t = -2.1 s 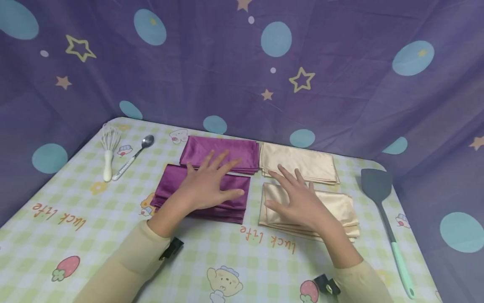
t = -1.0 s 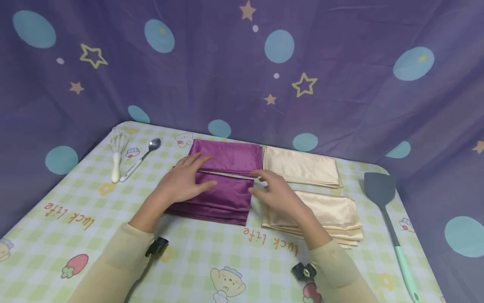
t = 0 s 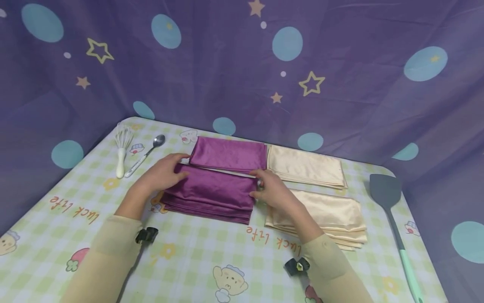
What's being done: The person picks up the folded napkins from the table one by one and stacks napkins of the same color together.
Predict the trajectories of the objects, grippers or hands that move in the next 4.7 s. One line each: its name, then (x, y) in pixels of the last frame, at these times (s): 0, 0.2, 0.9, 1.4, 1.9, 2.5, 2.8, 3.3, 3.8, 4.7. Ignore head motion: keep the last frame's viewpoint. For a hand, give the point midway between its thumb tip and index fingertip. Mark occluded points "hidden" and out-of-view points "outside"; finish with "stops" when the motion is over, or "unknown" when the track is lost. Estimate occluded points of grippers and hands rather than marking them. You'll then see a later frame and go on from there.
folded purple satin napkins: (210, 194) (210, 194) (210, 194) (210, 195) (210, 194) (211, 192) (211, 192) (211, 192) (213, 189) (217, 185)
left hand: (183, 164) (180, 164) (176, 169) (174, 171) (174, 168) (176, 166) (177, 165) (177, 164) (176, 161) (179, 157)
right hand: (244, 183) (243, 183) (246, 184) (245, 186) (245, 183) (246, 179) (245, 179) (246, 179) (248, 176) (253, 171)

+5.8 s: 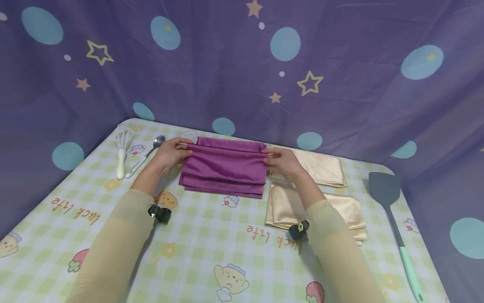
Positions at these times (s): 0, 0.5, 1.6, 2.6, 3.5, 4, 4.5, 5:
folded purple satin napkins: (225, 170) (226, 165) (227, 160) stops
left hand: (187, 147) (189, 143) (192, 139) (188, 136) (187, 132) (209, 138) (228, 151) (240, 162)
right hand: (257, 156) (259, 151) (258, 146) (262, 145) (285, 147) (298, 152) (309, 158) (319, 165)

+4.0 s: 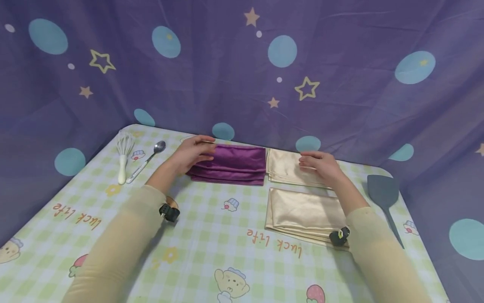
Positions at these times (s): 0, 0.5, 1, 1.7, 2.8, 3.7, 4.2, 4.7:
left hand: (208, 143) (227, 155) (240, 165) (255, 181) (265, 190) (268, 190) (271, 190) (275, 193)
right hand: (297, 155) (308, 161) (317, 168) (335, 178) (349, 188) (344, 200) stops

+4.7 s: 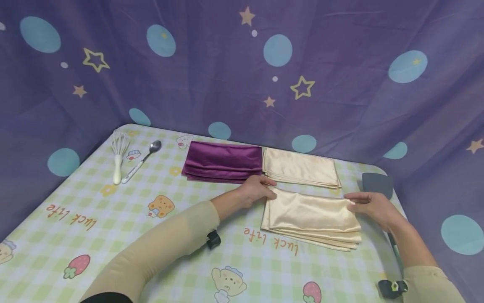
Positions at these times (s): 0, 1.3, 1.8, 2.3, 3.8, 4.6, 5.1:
folded cream satin napkins: (312, 218) (311, 215) (309, 209) (308, 200) (305, 178) (303, 175) (303, 173)
left hand: (271, 192) (270, 186) (268, 180) (267, 173) (266, 156) (264, 152) (263, 151)
right hand: (339, 201) (343, 200) (345, 193) (344, 185) (336, 163) (333, 159) (333, 157)

